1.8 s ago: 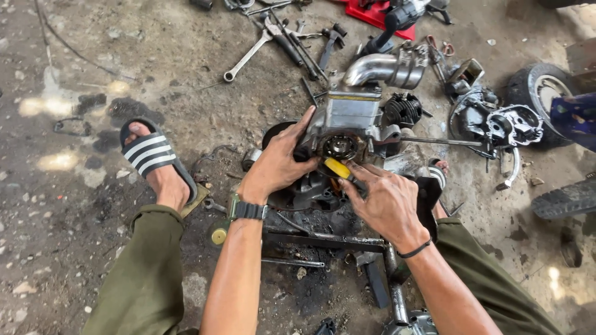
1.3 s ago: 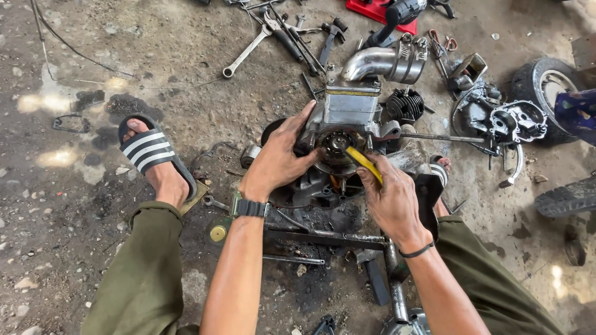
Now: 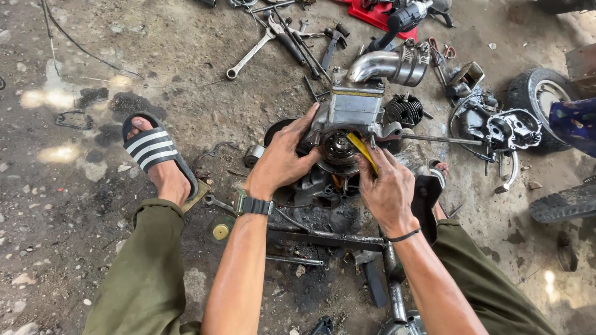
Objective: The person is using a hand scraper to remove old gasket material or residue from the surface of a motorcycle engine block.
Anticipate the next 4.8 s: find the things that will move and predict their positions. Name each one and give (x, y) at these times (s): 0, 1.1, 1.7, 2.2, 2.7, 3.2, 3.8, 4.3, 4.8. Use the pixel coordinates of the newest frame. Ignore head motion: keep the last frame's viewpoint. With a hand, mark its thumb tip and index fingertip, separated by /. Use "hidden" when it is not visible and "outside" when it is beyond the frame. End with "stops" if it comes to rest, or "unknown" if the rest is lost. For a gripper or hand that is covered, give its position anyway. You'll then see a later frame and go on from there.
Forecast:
yellow utility knife scraper: (362, 152) (352, 152) (340, 163) (339, 158) (350, 164) (327, 178) (333, 198) (345, 243) (316, 245)
left hand: (317, 151)/(318, 103) (315, 150)/(318, 101) (305, 148)/(316, 103) (302, 144)/(319, 103) (303, 146)/(321, 104) (302, 146)/(321, 104) (299, 144)/(321, 104) (303, 142)/(320, 106) (310, 133)/(321, 105)
right hand: (358, 152)/(363, 142) (351, 154)/(351, 146) (338, 167)/(339, 152) (343, 167)/(340, 151) (351, 174)/(347, 148) (325, 194)/(342, 131) (339, 210)/(337, 167) (354, 254)/(350, 209) (325, 260)/(323, 248)

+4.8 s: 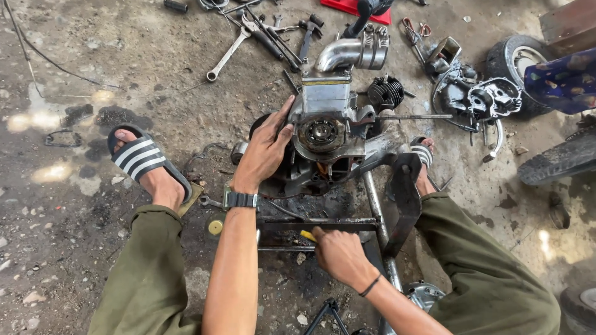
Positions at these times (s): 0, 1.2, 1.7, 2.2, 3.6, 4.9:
yellow utility knife scraper: (310, 236) (288, 187) (335, 205) (318, 218) (359, 151) (344, 143)
left hand: (286, 127)/(293, 98) (270, 128)/(295, 97) (271, 124)/(290, 101) (277, 120)/(293, 100) (337, 145)/(298, 96) (325, 130)/(300, 101)
right hand: (320, 250)/(318, 239) (286, 203)/(301, 148) (326, 213)/(316, 165) (310, 217)/(314, 218) (359, 153)/(360, 144) (338, 143)/(353, 141)

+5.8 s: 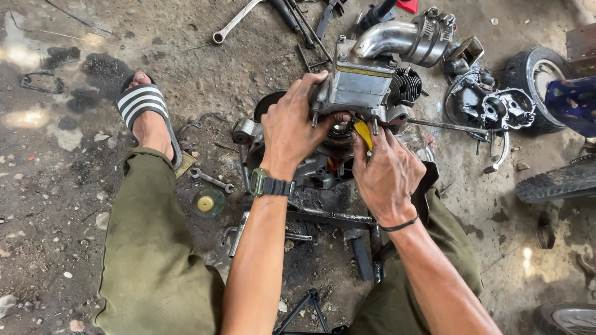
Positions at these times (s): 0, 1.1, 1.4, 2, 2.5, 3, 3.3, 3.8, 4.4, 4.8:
yellow utility knife scraper: (364, 135) (365, 132) (365, 134) (381, 143) (372, 136) (366, 134) stops
left hand: (338, 115)/(324, 81) (350, 114)/(323, 78) (346, 117)/(321, 76) (345, 127)/(326, 74) (352, 125)/(325, 75) (347, 119)/(325, 76) (344, 122)/(325, 75) (348, 122)/(325, 80) stops
right hand: (357, 132)/(371, 120) (359, 131)/(372, 123) (357, 131)/(370, 121) (376, 149)/(388, 137) (369, 146)/(385, 133) (368, 148)/(376, 132) stops

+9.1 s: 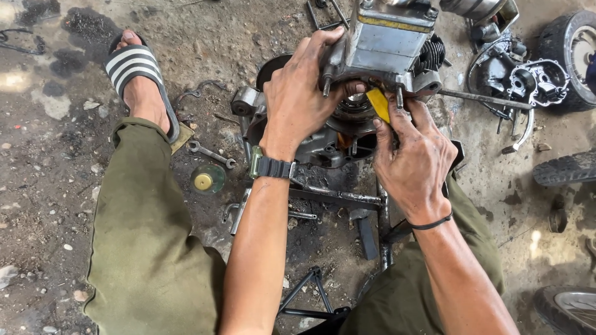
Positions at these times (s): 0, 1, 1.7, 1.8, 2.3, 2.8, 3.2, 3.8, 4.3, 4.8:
left hand: (365, 90)/(339, 32) (359, 94)/(343, 35) (359, 93)/(343, 33) (355, 94)/(344, 32) (354, 95)/(343, 33) (354, 94)/(344, 31) (354, 95)/(344, 33) (349, 97)/(345, 31) (350, 97)/(344, 30) (358, 87)/(337, 36)
right hand: (381, 121)/(391, 104) (378, 122)/(387, 101) (378, 120)/(385, 103) (377, 120)/(383, 101) (375, 120)/(381, 101) (373, 118)/(381, 101) (372, 118)/(380, 101) (369, 117)/(377, 102) (367, 115)/(375, 100) (373, 119)/(382, 103)

